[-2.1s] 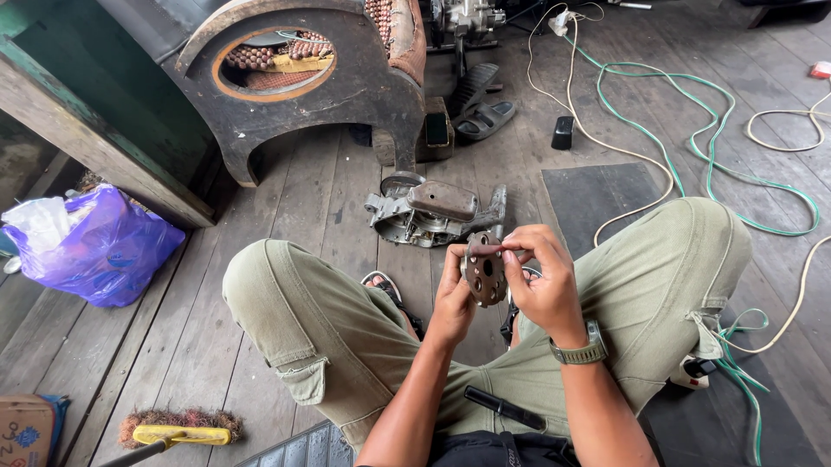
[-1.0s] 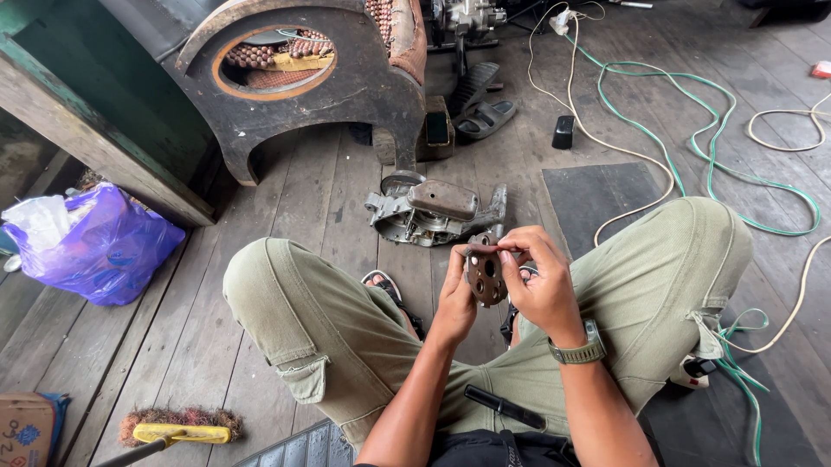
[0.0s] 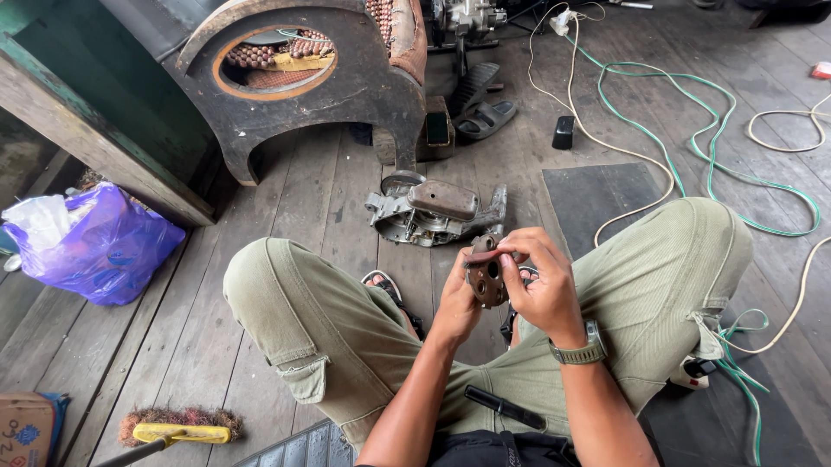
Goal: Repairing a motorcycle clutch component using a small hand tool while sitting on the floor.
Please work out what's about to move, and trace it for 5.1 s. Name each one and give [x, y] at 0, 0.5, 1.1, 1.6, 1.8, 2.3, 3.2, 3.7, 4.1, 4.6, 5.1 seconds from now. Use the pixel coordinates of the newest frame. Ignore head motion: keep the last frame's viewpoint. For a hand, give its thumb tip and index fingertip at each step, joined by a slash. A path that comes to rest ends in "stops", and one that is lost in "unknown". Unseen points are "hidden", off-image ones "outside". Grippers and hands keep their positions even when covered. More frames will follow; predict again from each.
slim reddish hand tool: [499, 252] [500, 252] [507, 243] stops
left hand: [484, 261]/[488, 258] [488, 257]/[493, 259] [477, 258]/[486, 256] [466, 260]/[477, 258] [467, 262]/[480, 260] [461, 264]/[472, 261] [464, 263]/[474, 253] stops
right hand: [504, 251]/[500, 250] [506, 249]/[502, 248] [515, 242]/[512, 239] [514, 242]/[513, 243] [513, 245]/[512, 245] [516, 241]/[518, 244] [504, 247]/[508, 250] stops

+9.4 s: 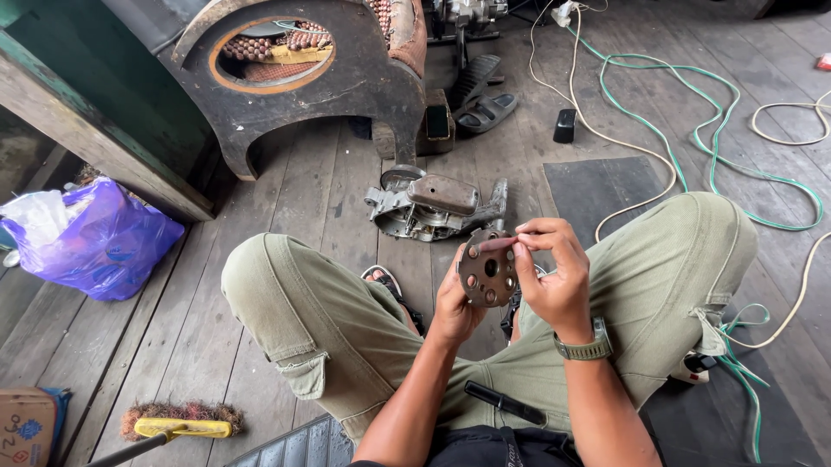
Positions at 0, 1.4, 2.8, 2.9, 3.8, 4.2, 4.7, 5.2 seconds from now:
left hand: [471, 270]/[482, 248] [473, 269]/[474, 254] [476, 272]/[470, 257] [473, 271]/[469, 258] [471, 273]/[469, 246] [472, 267]/[470, 244] [474, 279]/[464, 253] [464, 267]/[467, 246]

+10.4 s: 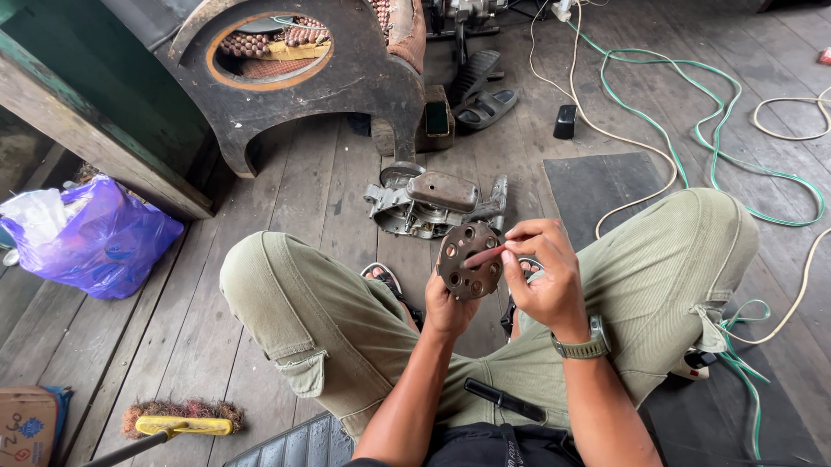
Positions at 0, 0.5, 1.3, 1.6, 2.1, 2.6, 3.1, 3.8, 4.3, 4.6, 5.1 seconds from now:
round metal clutch plate with holes: [470, 262] [470, 261] [470, 260] [471, 260] [472, 260] [474, 262] [475, 272] [485, 276] [483, 274] stops
slim reddish hand tool: [504, 248] [498, 253] [496, 257] [497, 256] [495, 256] [502, 248] [504, 259] [511, 264] [506, 268] [500, 271] [499, 273]
left hand: [460, 266]/[464, 244] [457, 262]/[464, 241] [458, 263]/[465, 241] [459, 262]/[466, 241] [460, 265]/[466, 244] [457, 257]/[470, 243] [447, 273]/[475, 265] [474, 277]/[491, 263] [472, 275]/[480, 268] [463, 274]/[467, 296] [458, 268]/[467, 292]
right hand: [505, 249]/[506, 250] [496, 256]/[498, 258] [494, 259]/[494, 260] [496, 256]/[496, 258] [494, 259]/[494, 260] [502, 249]/[504, 251] [502, 263]/[502, 264] [511, 267]/[511, 268] [503, 271]/[503, 271] [497, 273]/[499, 274] [498, 274]/[497, 275]

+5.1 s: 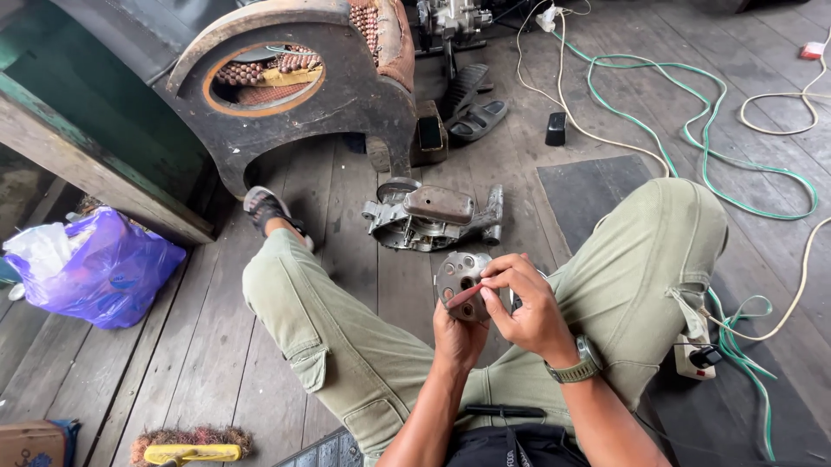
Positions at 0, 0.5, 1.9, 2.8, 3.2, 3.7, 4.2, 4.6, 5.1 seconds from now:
left hand: [446, 281]/[456, 304] [447, 279]/[458, 296] [447, 283]/[465, 288] [442, 285]/[461, 284] [444, 287]/[461, 284] [444, 292]/[463, 276] stops
right hand: [483, 286]/[482, 287] [488, 279]/[489, 280] [490, 283]/[492, 284] [490, 292]/[490, 293] [493, 288]/[495, 288] stops

